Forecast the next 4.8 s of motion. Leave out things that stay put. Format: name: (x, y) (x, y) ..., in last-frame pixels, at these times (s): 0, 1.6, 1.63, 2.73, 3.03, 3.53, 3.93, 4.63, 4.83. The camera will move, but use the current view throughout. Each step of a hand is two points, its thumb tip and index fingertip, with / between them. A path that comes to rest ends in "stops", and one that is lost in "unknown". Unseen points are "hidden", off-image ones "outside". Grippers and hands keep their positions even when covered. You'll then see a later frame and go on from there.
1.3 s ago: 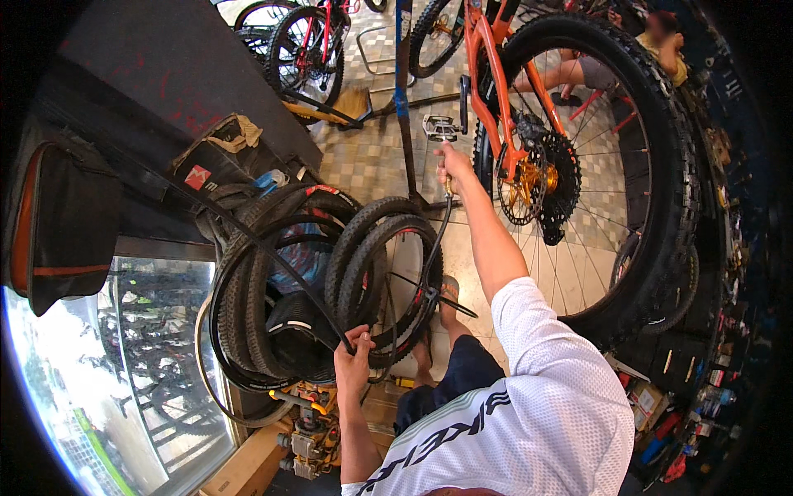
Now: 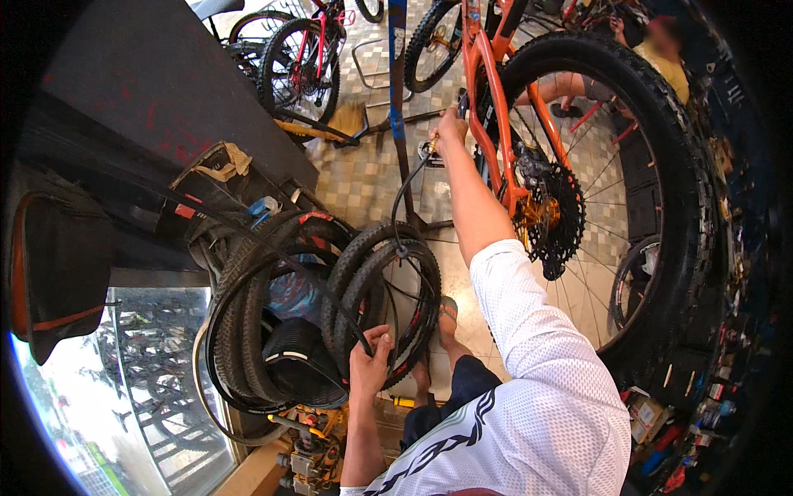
metal air blow gun: (444, 134) (439, 122) (437, 138) (459, 90) (456, 79) (460, 64) (466, 47) (461, 46) (457, 61)
right hand: (453, 103)/(440, 114) (450, 104)/(435, 115) (446, 117)/(430, 128) (471, 67)/(455, 73) (465, 56)/(452, 64) (469, 45)/(456, 55) (470, 23)/(464, 37) (480, 22)/(459, 30) (479, 38)/(458, 43)

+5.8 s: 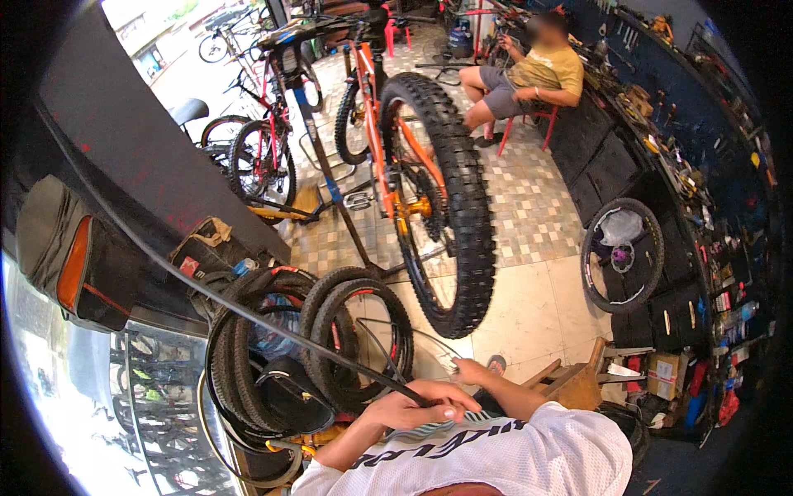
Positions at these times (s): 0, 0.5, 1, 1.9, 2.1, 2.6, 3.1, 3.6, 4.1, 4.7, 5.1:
metal air blow gun: (456, 361) (585, 297) (558, 156) (479, 21) (447, 7) (411, 7) (409, 5) (420, 15) (417, 10) (419, 9) (424, 12)
black air hose: (419, 399) (559, 308) (525, 168) (468, 36) (465, 30) (441, 23) (413, 18) stops
left hand: (456, 413)/(476, 408) (634, 285)/(631, 293) (557, 131)/(565, 142) (471, 20)/(475, 24) (465, 13)/(469, 19) (438, 9)/(443, 15) (401, 18)/(404, 23) (395, 23)/(399, 27) (395, 28)/(399, 33) stops
right hand: (450, 375)/(452, 362) (580, 307)/(581, 300) (560, 158)/(561, 157) (482, 21)/(476, 22) (448, 8)/(443, 9) (415, 5)/(411, 7) (414, 5)/(412, 7) (425, 14)/(423, 16) (423, 11)/(424, 12) (425, 10)/(426, 11) (430, 12)/(430, 13)

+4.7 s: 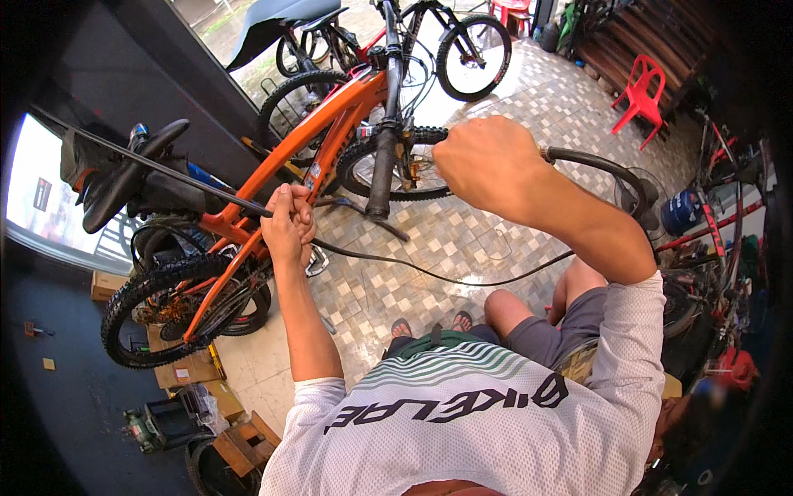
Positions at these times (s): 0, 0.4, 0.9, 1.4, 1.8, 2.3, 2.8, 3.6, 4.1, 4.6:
metal air blow gun: (444, 151) (447, 172) (460, 147) (464, 131) (465, 127) (449, 107) (425, 103) (346, 98) (336, 97) (511, 142)
black air hose: (271, 213) (273, 213) (272, 213) (274, 209) (273, 212) (273, 214) (266, 226) (276, 239) (278, 241) (278, 225)
left hand: (281, 186)/(302, 191) (283, 184)/(304, 190) (279, 185)/(300, 190) (282, 183)/(302, 189) (280, 186)/(301, 192) (281, 187)/(302, 192) (280, 198)/(300, 204) (288, 215)/(306, 225) (289, 217)/(308, 227) (282, 199)/(303, 204)
right hand: (456, 168)/(471, 172) (467, 186)/(478, 186) (465, 165)/(485, 160) (470, 148)/(486, 143) (473, 143)/(488, 139) (454, 115)/(470, 111) (439, 113)/(452, 101) (363, 124)/(374, 122) (354, 121)/(364, 118) (497, 149)/(512, 140)

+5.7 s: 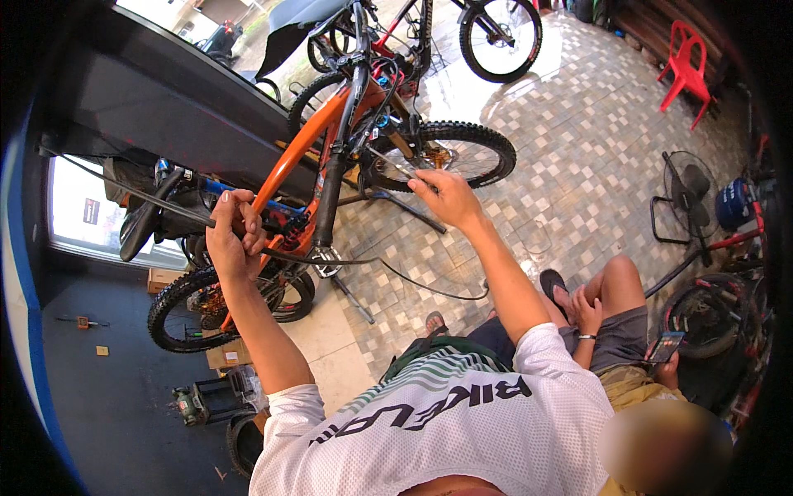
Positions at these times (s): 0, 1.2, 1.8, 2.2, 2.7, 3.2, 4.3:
metal air blow gun: (419, 180) (409, 134) (409, 143) (414, 133) (424, 124) (429, 83) (441, 120)
black air hose: (216, 224) (160, 263) (235, 206) (298, 223) (352, 183) (364, 121) (440, 175)
left hand: (224, 193)/(248, 194) (149, 245)/(151, 223) (233, 180)/(231, 167) (310, 190)/(269, 158) (371, 107)/(330, 104) (375, 57)/(342, 72) (446, 122)/(442, 130)
right hand: (414, 182)/(420, 174) (408, 141)/(420, 141) (412, 147)/(423, 147) (413, 137)/(422, 138) (425, 128)/(432, 129) (430, 82)/(433, 81) (444, 122)/(448, 122)

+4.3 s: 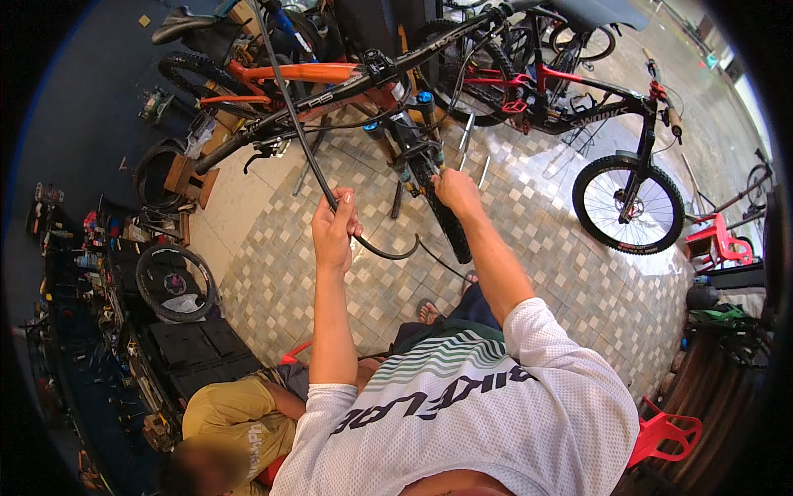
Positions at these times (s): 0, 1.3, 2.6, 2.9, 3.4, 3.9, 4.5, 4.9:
metal air blow gun: (437, 176) (390, 195) (471, 157) (472, 156) (475, 151) (478, 140) (464, 164) (468, 173)
black air hose: (335, 207) (315, 242) (357, 219) (376, 207) (389, 198) (399, 191) (379, 199) (361, 203)
left hand: (347, 195)/(351, 193) (320, 218)/(323, 221) (384, 189)/(384, 195) (409, 174)/(406, 181) (421, 169)/(417, 175) (432, 162)/(427, 169) (414, 170)/(409, 177) (388, 180)/(384, 186)
right hand: (432, 180)/(442, 184) (383, 199)/(387, 204) (468, 164)/(472, 164) (472, 157)/(475, 157) (474, 153)/(472, 151) (477, 145)/(478, 145) (464, 170)/(470, 169) (465, 178)/(471, 173)

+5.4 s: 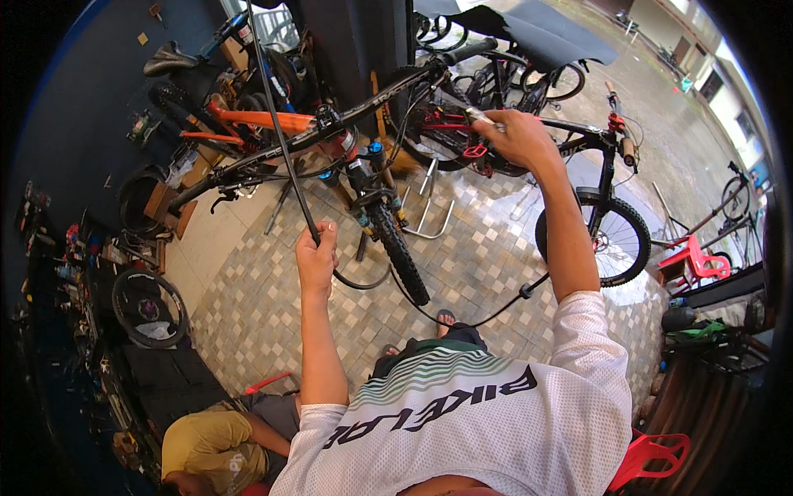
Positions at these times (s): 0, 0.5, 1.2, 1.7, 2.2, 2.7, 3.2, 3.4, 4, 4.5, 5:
metal air blow gun: (483, 119) (457, 73) (470, 72) (469, 71) (482, 107) (487, 96) (497, 93) (492, 94) (488, 79) (502, 61) (511, 66)
black air hose: (317, 239) (320, 245) (333, 240) (330, 241) (345, 232) (345, 230) (347, 230) (344, 231) (352, 225) stops
left hand: (332, 224)/(330, 230) (335, 228)/(335, 235) (349, 224)/(348, 230) (346, 224)/(344, 231) (361, 217)/(359, 224) (362, 217)/(357, 222) (362, 216)/(360, 223) (359, 215)/(358, 222) (368, 210)/(367, 217) stops
right hand: (481, 123)/(488, 120) (461, 91)/(469, 90) (471, 87)/(484, 83) (466, 80)/(482, 77) (480, 115)/(495, 119) (483, 103)/(500, 110) (493, 99)/(506, 105) (492, 102)/(506, 104) (483, 83)/(495, 87) (499, 71)/(510, 71) (509, 71)/(518, 75)

